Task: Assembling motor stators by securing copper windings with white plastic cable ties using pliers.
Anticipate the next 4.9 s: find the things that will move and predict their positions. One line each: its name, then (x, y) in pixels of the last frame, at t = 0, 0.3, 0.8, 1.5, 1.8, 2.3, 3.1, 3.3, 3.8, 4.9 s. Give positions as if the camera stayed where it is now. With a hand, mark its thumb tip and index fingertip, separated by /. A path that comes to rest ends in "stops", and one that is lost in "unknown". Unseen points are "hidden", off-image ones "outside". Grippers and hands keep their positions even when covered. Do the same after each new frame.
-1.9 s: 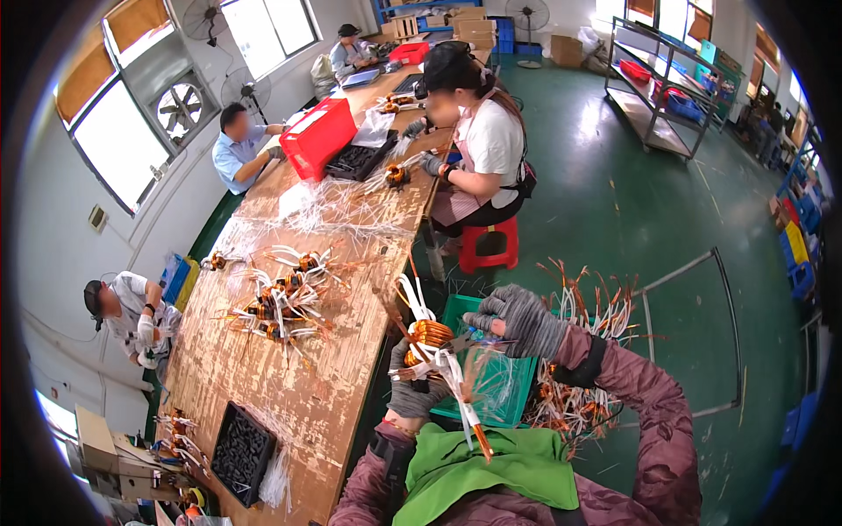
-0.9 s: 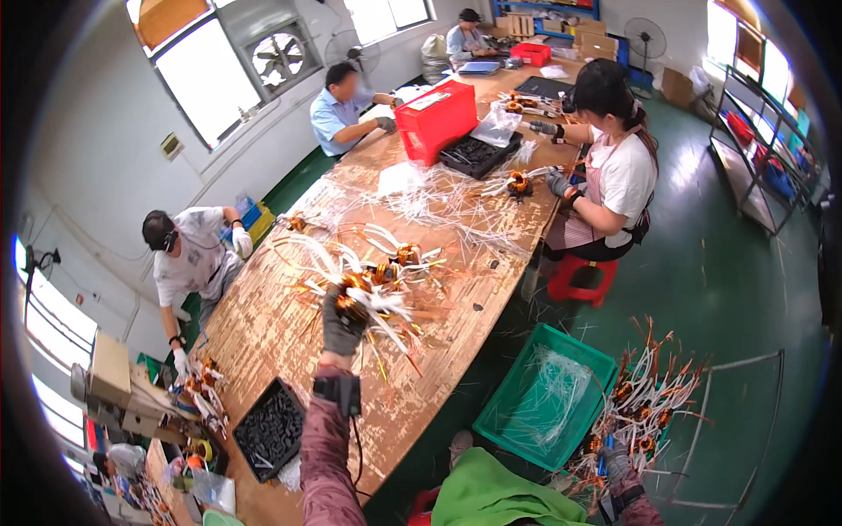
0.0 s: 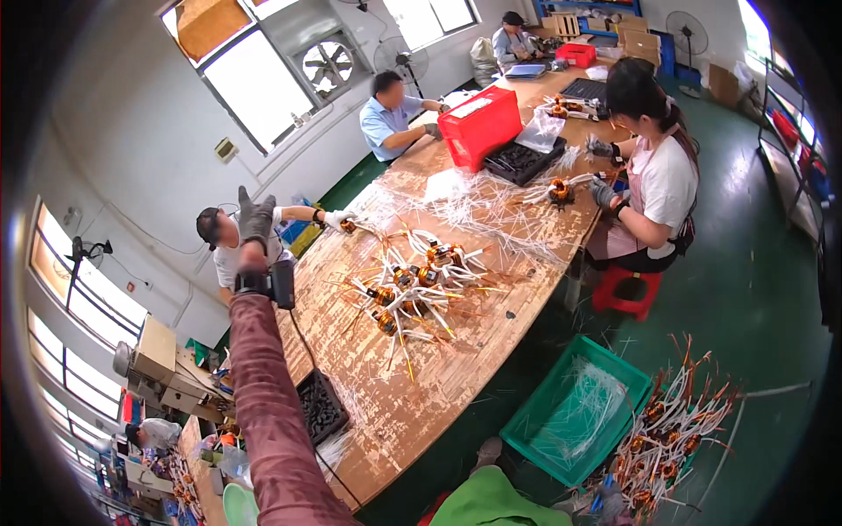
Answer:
blue-handled pliers: (596, 502) (580, 504) outside outside outside (601, 494) (602, 444) (620, 455) (631, 452) (629, 449)
copper coil with white leads: hidden hidden (677, 434) (669, 436) (645, 458) (540, 471) (522, 473) (539, 468) (560, 455) (564, 451)
left hand: (273, 201)/(248, 192) (500, 364)/(504, 354) (636, 468)/(631, 466) (661, 444)/(656, 433) (632, 469)/(629, 462) (534, 481)/(542, 456) (521, 480)/(532, 440) (535, 477)/(548, 437) (550, 468)/(563, 429) (553, 461)/(564, 424)
right hand: (597, 481)/(599, 474) (576, 496)/(573, 495) outside outside outside (599, 493)/(599, 485) (605, 461)/(599, 430) (618, 466)/(613, 437) (629, 465)/(628, 437) (631, 460)/(629, 437)

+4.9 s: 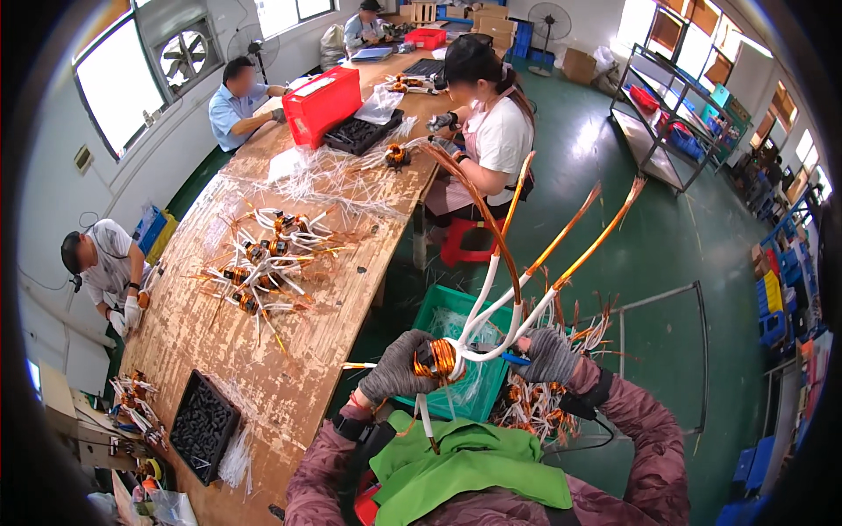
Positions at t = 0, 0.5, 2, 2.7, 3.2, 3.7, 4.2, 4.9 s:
blue-handled pliers: (508, 355) (487, 343) (460, 349) (468, 354) (488, 340) (482, 339) (505, 337) (480, 426)
copper coil with white leads: (439, 360) (388, 305) (415, 310) (428, 325) (428, 322) (432, 327) (420, 293) (253, 283)
left hand: (437, 384)/(433, 346) (374, 315)/(387, 293) (391, 310)/(407, 304) (405, 314)/(422, 311) (401, 322)/(415, 318) (397, 322)/(417, 322) (404, 288)/(414, 284) (251, 291)/(248, 280)
right hand: (515, 364)/(502, 343) (488, 354)/(488, 332) (455, 359)/(458, 330) (470, 364)/(467, 342) (500, 346)/(491, 316) (495, 351)/(487, 319) (501, 343)/(501, 332) (475, 437)/(480, 431)

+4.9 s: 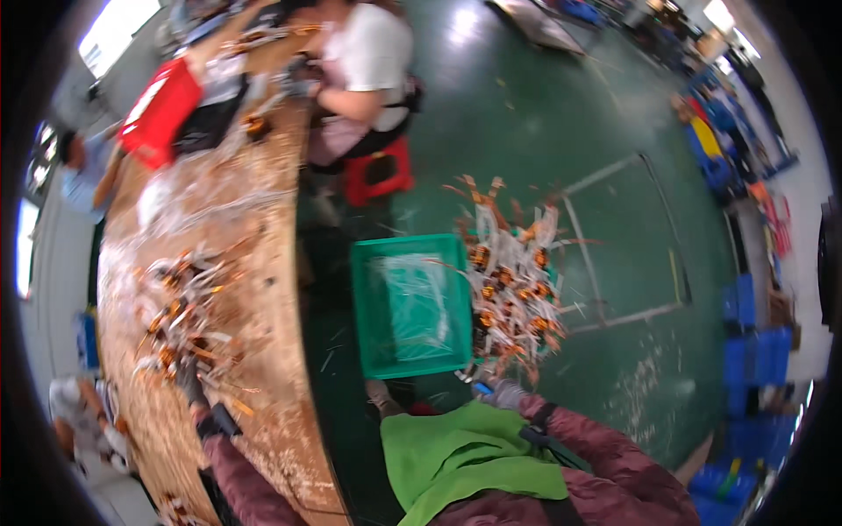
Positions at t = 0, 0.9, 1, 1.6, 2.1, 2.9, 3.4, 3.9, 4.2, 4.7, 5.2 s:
blue-handled pliers: (479, 385) (540, 437) (540, 438) (532, 443) (535, 421) (505, 387) (516, 386) (525, 365) (515, 351) (486, 353) (488, 350)
copper coil with white leads: (192, 350) hidden hidden hidden (225, 354) stops
copper coil with white leads: hidden hidden hidden (536, 303) (508, 335) (446, 422) (458, 423) (442, 400) (367, 324) (399, 338) (424, 355)
left hand: (196, 360)/(187, 350) (555, 299)/(542, 301) (556, 299)/(544, 301) (542, 297)/(533, 298) (514, 336)/(509, 336) (447, 452)/(452, 395) (457, 453)/(463, 395) (442, 431)/(450, 375) (336, 345)/(368, 298) (359, 346)/(385, 327) (389, 360)/(419, 334)
right hand: (479, 400)/(481, 389) (538, 438)/(533, 437) (538, 440)/(534, 439) (529, 444)/(526, 439) (533, 422)/(529, 420) (505, 396)/(489, 383) (515, 394)/(503, 379) (523, 373)/(517, 354) (523, 361)/(521, 338) (496, 360)/(489, 327) (501, 356)/(491, 326)

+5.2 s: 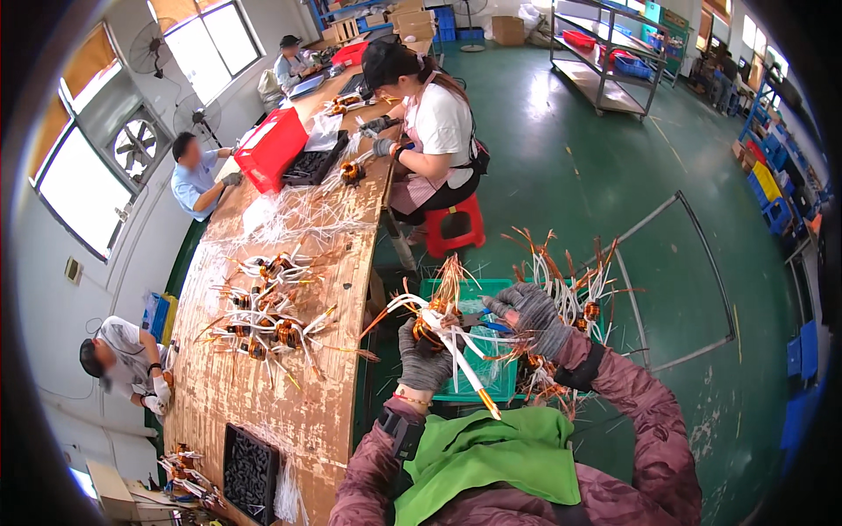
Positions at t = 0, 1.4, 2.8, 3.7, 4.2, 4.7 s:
blue-handled pliers: (487, 322) (499, 355) (527, 429) (560, 409) (580, 395) (525, 368)
copper coil with white leads: (437, 323) (448, 320) hidden hidden hidden (247, 318)
copper coil with white leads: (590, 310) (590, 310) (590, 310) (584, 310) (552, 344) (467, 346)
left hand: (408, 318)/(437, 308) (420, 319)/(452, 310) (421, 282)/(419, 277) (584, 320)/(575, 315) (545, 361)/(536, 344) (467, 377)/(472, 335)
right hand: (499, 332)/(488, 300) (495, 371)/(501, 347) (516, 436)/(520, 438) (570, 488)/(563, 493) (575, 401)/(579, 384) (523, 376)/(517, 347)

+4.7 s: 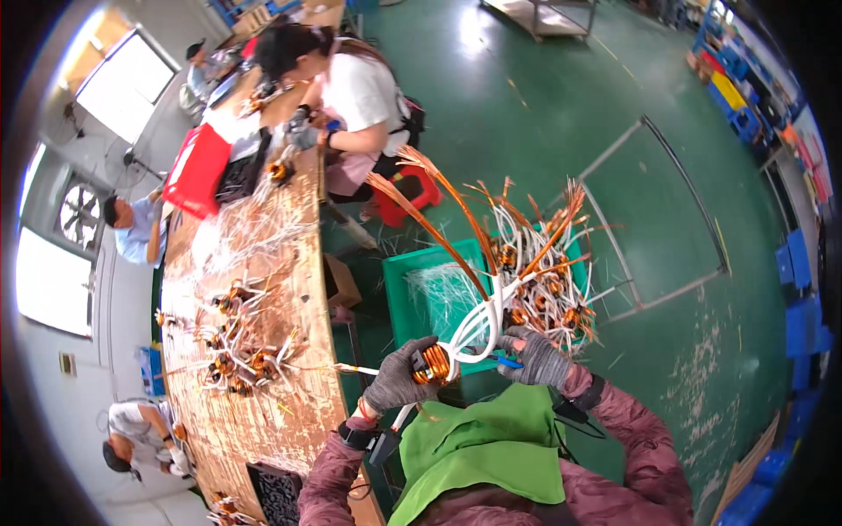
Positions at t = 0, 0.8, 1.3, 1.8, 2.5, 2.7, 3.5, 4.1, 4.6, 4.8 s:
blue-handled pliers: (504, 360) (491, 348) (506, 319) (448, 326) (445, 340) (461, 338) (468, 317) (487, 307) (526, 348) (532, 383)
copper coil with white leads: (432, 363) (420, 378) (337, 325) (365, 321) (393, 323) (393, 321) (406, 333) (338, 335) hidden hidden
left hand: (442, 388)/(437, 341) (437, 395)/(428, 347) (336, 330)/(342, 291) (344, 318)/(359, 302) (371, 319)/(388, 305) (369, 316)/(387, 304) (387, 325)/(411, 314) (345, 330)/(353, 317) (225, 337)/(214, 327) (268, 299)/(263, 292)
right hand: (503, 369)/(491, 339) (493, 354)/(481, 335) (507, 327)/(500, 304) (450, 332)/(440, 303) (444, 347)/(439, 326) (462, 347)/(454, 324) (478, 328)/(461, 298) (478, 312)/(478, 301) (514, 359)/(523, 353) (521, 394)/(526, 389)

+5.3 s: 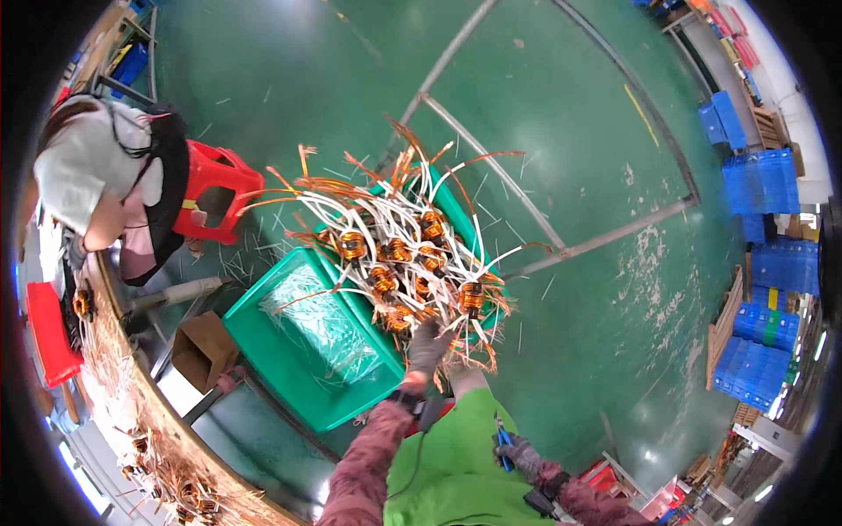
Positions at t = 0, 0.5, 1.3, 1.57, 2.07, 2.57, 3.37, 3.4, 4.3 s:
blue-handled pliers: (503, 441) (507, 451) (391, 496) (368, 522) outside (346, 517) outside outside (312, 520)
copper coil with white leads: (471, 297) (461, 295) outside outside outside outside outside outside outside
left hand: (451, 332)/(437, 322) (473, 307)/(448, 289) outside/(303, 515) outside outside outside outside/(212, 502) outside/(212, 500) (213, 525)/(223, 501)
right hand: (497, 451)/(494, 441) (504, 459)/(498, 451) (400, 493)/(363, 485) (379, 517)/(333, 518) outside (350, 519)/(317, 511) outside/(260, 525) outside/(263, 522) (338, 524)/(297, 519)

